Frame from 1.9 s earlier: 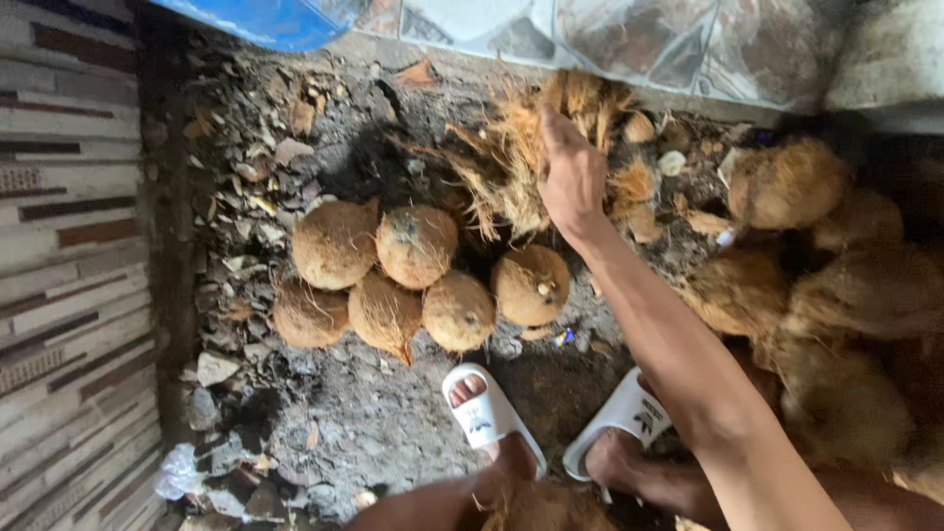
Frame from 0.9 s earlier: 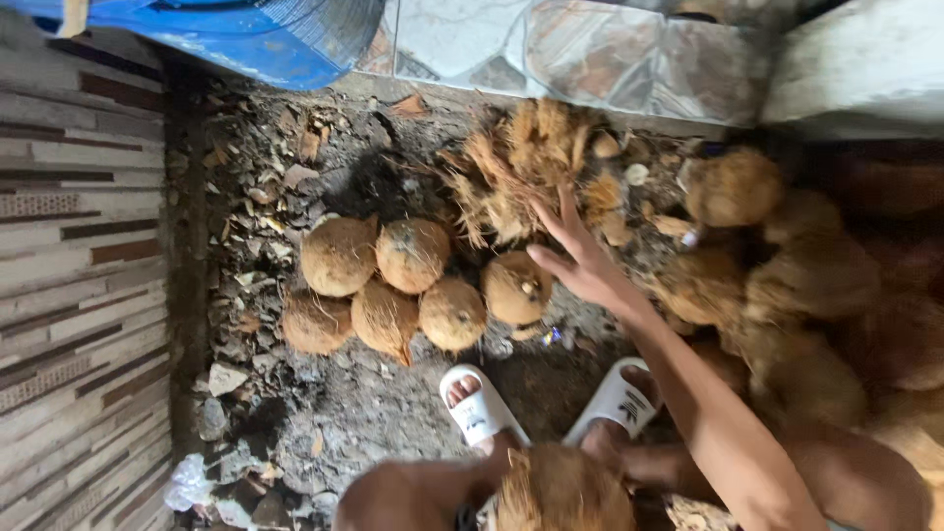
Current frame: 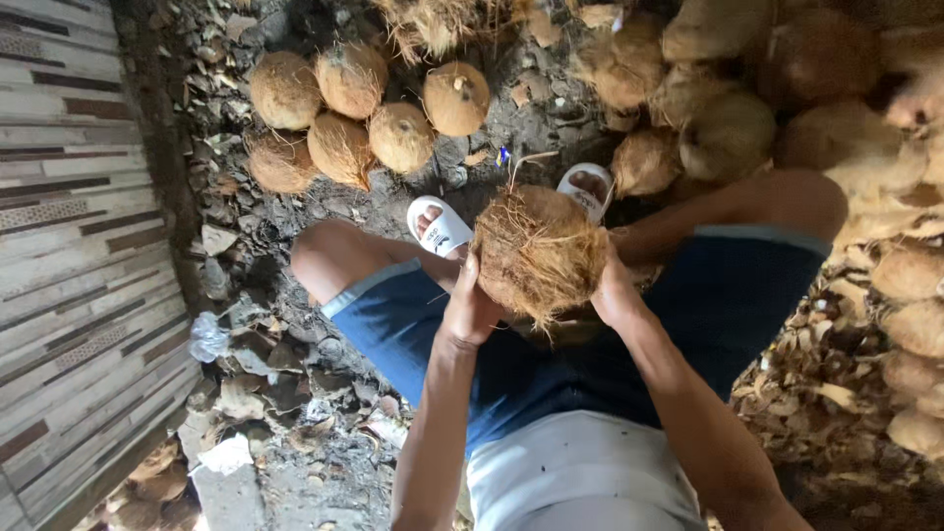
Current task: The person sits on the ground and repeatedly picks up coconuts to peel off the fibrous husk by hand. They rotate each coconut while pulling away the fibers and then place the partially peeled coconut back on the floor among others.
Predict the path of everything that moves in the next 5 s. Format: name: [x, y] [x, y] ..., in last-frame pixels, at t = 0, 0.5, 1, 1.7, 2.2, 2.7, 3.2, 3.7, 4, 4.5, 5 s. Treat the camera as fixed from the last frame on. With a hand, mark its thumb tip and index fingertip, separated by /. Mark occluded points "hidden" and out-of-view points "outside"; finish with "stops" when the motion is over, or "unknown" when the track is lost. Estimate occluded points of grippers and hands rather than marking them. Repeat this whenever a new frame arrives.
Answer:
partly husked brown coconut: [538, 254] [547, 298] [546, 300] [549, 322] [546, 317] [556, 310] [547, 301] [554, 308] [557, 307] [552, 313] [552, 314]
left hand: [473, 249]/[501, 229] [484, 279]/[516, 264] [497, 277]/[525, 265] [509, 288]/[520, 275] [497, 278]/[523, 269] [512, 278]/[536, 268] [488, 264]/[517, 254] [499, 274]/[526, 262] [502, 278]/[531, 262] [496, 274]/[524, 260] [501, 281]/[527, 266]
right hand: [597, 227]/[569, 224] [592, 281]/[576, 239] [622, 313]/[608, 257] [589, 373]/[580, 351] [591, 387]/[567, 349] [615, 312]/[589, 324] [594, 368]/[581, 309] [612, 340]/[577, 331] [635, 308]/[598, 325] [609, 382]/[583, 339] [585, 389]/[583, 362]

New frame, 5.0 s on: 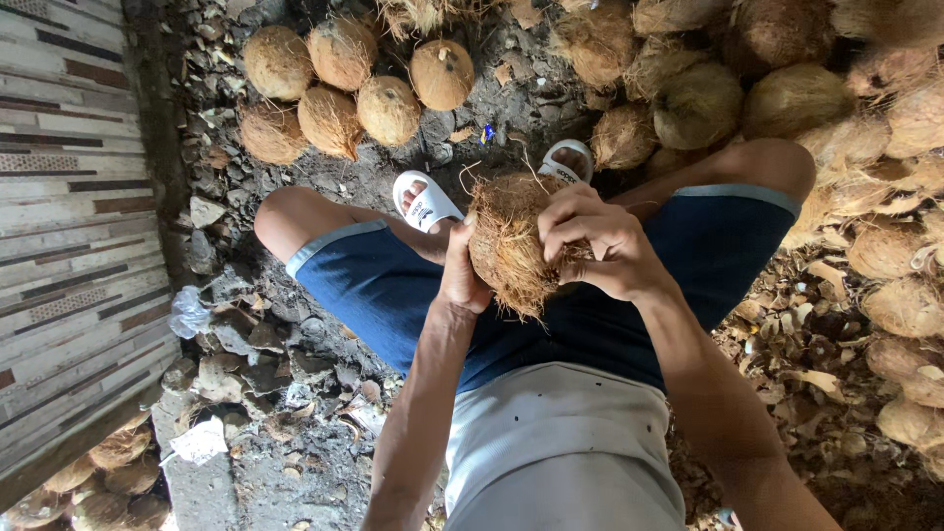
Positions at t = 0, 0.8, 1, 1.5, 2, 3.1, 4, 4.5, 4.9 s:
partly husked brown coconut: [522, 240] [531, 234] [537, 231] [539, 241] [532, 242] [538, 249] [536, 263] [534, 252] [527, 246]
left hand: [475, 216]/[504, 215] [481, 211]/[516, 213] [489, 211]/[517, 210] [499, 204]/[519, 212] [486, 210]/[520, 213] [484, 226]/[518, 220] [495, 222]/[527, 223] [486, 215]/[521, 217] [473, 211]/[511, 211]
right hand: [549, 290]/[547, 267] [569, 214]/[555, 225] [609, 192]/[582, 213] [582, 240]/[571, 253] [579, 239]/[547, 250] [594, 233]/[563, 256] [589, 272]/[552, 282] [634, 211]/[602, 251] [630, 235]/[565, 231]

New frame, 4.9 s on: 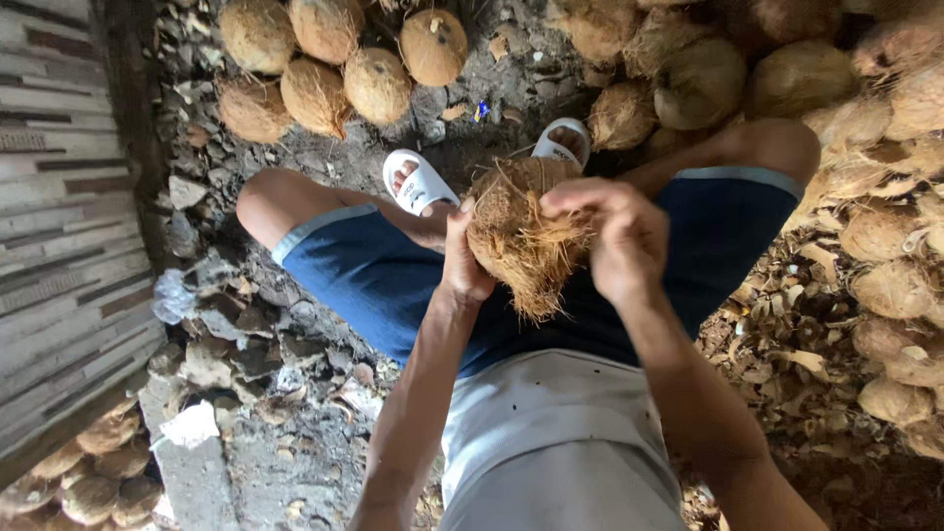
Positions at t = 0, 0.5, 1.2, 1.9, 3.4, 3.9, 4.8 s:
partly husked brown coconut: [528, 232] [534, 241] [544, 242] [536, 245] [540, 253] [533, 247] [540, 256]
tuft of coconut husk fibers: hidden hidden [597, 231] [590, 233] [627, 193] [566, 213] [589, 122]
left hand: [471, 194]/[509, 193] [482, 205]/[518, 206] [495, 200]/[532, 200] [489, 206]/[522, 204] [501, 210]/[526, 212] [487, 198]/[525, 199] [488, 211]/[522, 211]
right hand: [641, 222]/[570, 216] [557, 281]/[529, 265] [652, 188]/[619, 216] [620, 196]/[588, 235] [647, 153]/[623, 168] [554, 257]/[545, 202] [596, 170]/[558, 181]

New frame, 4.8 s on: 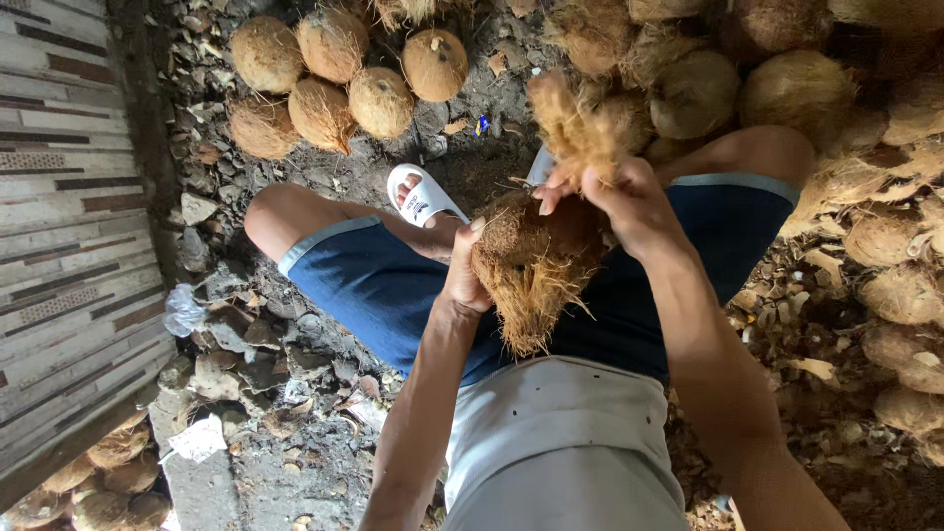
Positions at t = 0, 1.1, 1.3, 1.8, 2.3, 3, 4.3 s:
partly husked brown coconut: [537, 263] [530, 266] [524, 267] [513, 259] [508, 242] [496, 257] [468, 203]
tuft of coconut husk fibers: [575, 130] [615, 65] [679, 87] [613, 85] [601, 131] [639, 100] [537, 89]
left hand: [485, 219]/[519, 219] [474, 219]/[524, 221] [471, 220]/[519, 220] [433, 235]/[476, 230] [430, 240]/[474, 231] [481, 219]/[534, 202] [402, 170]/[447, 167]
right hand: [583, 176]/[549, 187] [639, 109]/[606, 149] [686, 132]/[641, 151] [622, 143]/[589, 159] [610, 173]/[597, 177] [651, 132]/[622, 125] [555, 115]/[549, 82]

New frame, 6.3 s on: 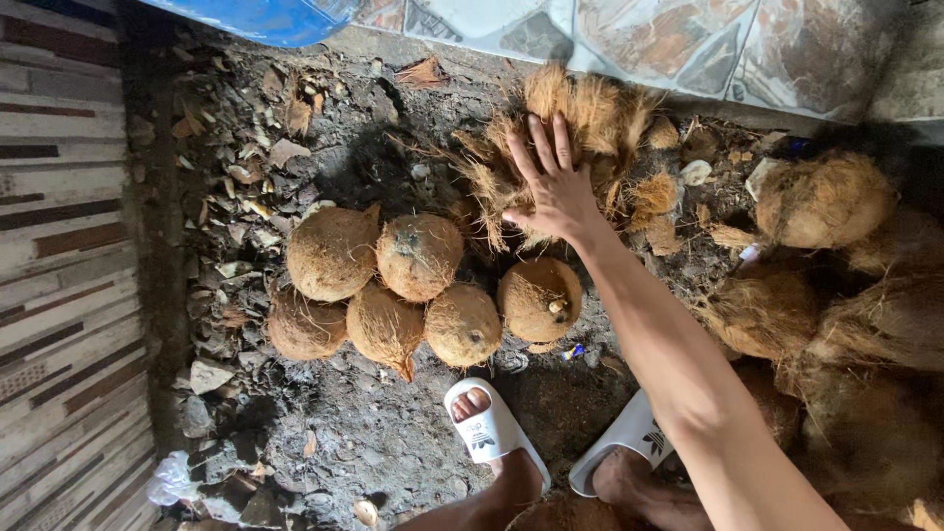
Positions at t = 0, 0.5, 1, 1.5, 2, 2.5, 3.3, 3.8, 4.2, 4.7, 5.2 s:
tuft of coconut husk fibers: [572, 106] [571, 105] [596, 134] hidden hidden hidden hidden hidden hidden hidden hidden
right hand: [504, 220]/[505, 139] [502, 215]/[508, 133] [604, 394]/[595, 324] outside outside outside outside outside outside outside outside

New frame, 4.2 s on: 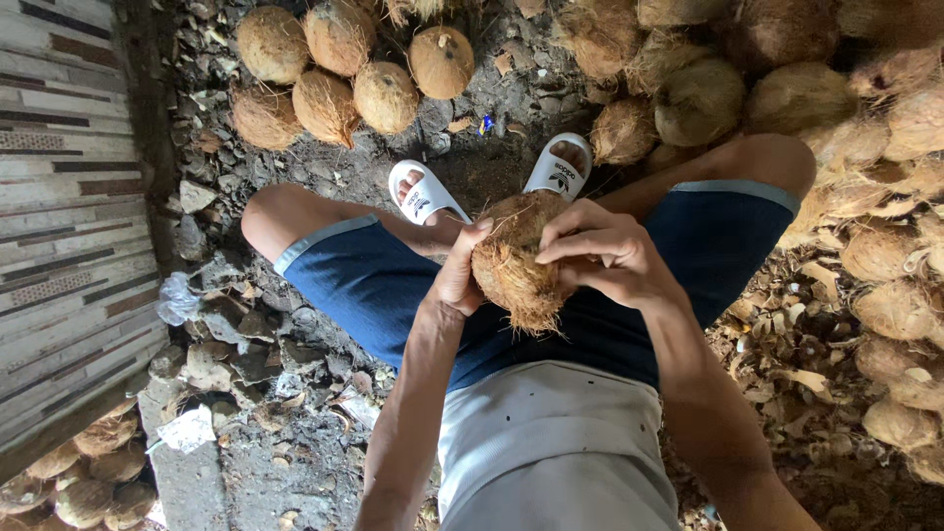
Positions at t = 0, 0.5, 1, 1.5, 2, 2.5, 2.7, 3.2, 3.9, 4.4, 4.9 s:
partly husked brown coconut: [528, 258] [533, 248] [527, 235] [519, 207] [523, 245] [534, 237] [533, 234] [534, 255] [536, 239] stops
left hand: [500, 215]/[519, 222] [499, 206]/[523, 216] [484, 200]/[512, 208] [468, 191]/[488, 193] [480, 206]/[510, 200] [491, 209]/[515, 210] [492, 208]/[516, 211] [497, 217]/[513, 216] [495, 203]/[519, 211] stops
right hand: [551, 281]/[540, 266] [551, 252]/[550, 254] [566, 284]/[557, 229] [538, 248]/[571, 228] [559, 290]/[530, 263] [568, 236]/[550, 246] [583, 216]/[561, 236] [551, 272]/[548, 271] [578, 212]/[563, 227] [562, 296]/[549, 274] [578, 259]/[563, 263]

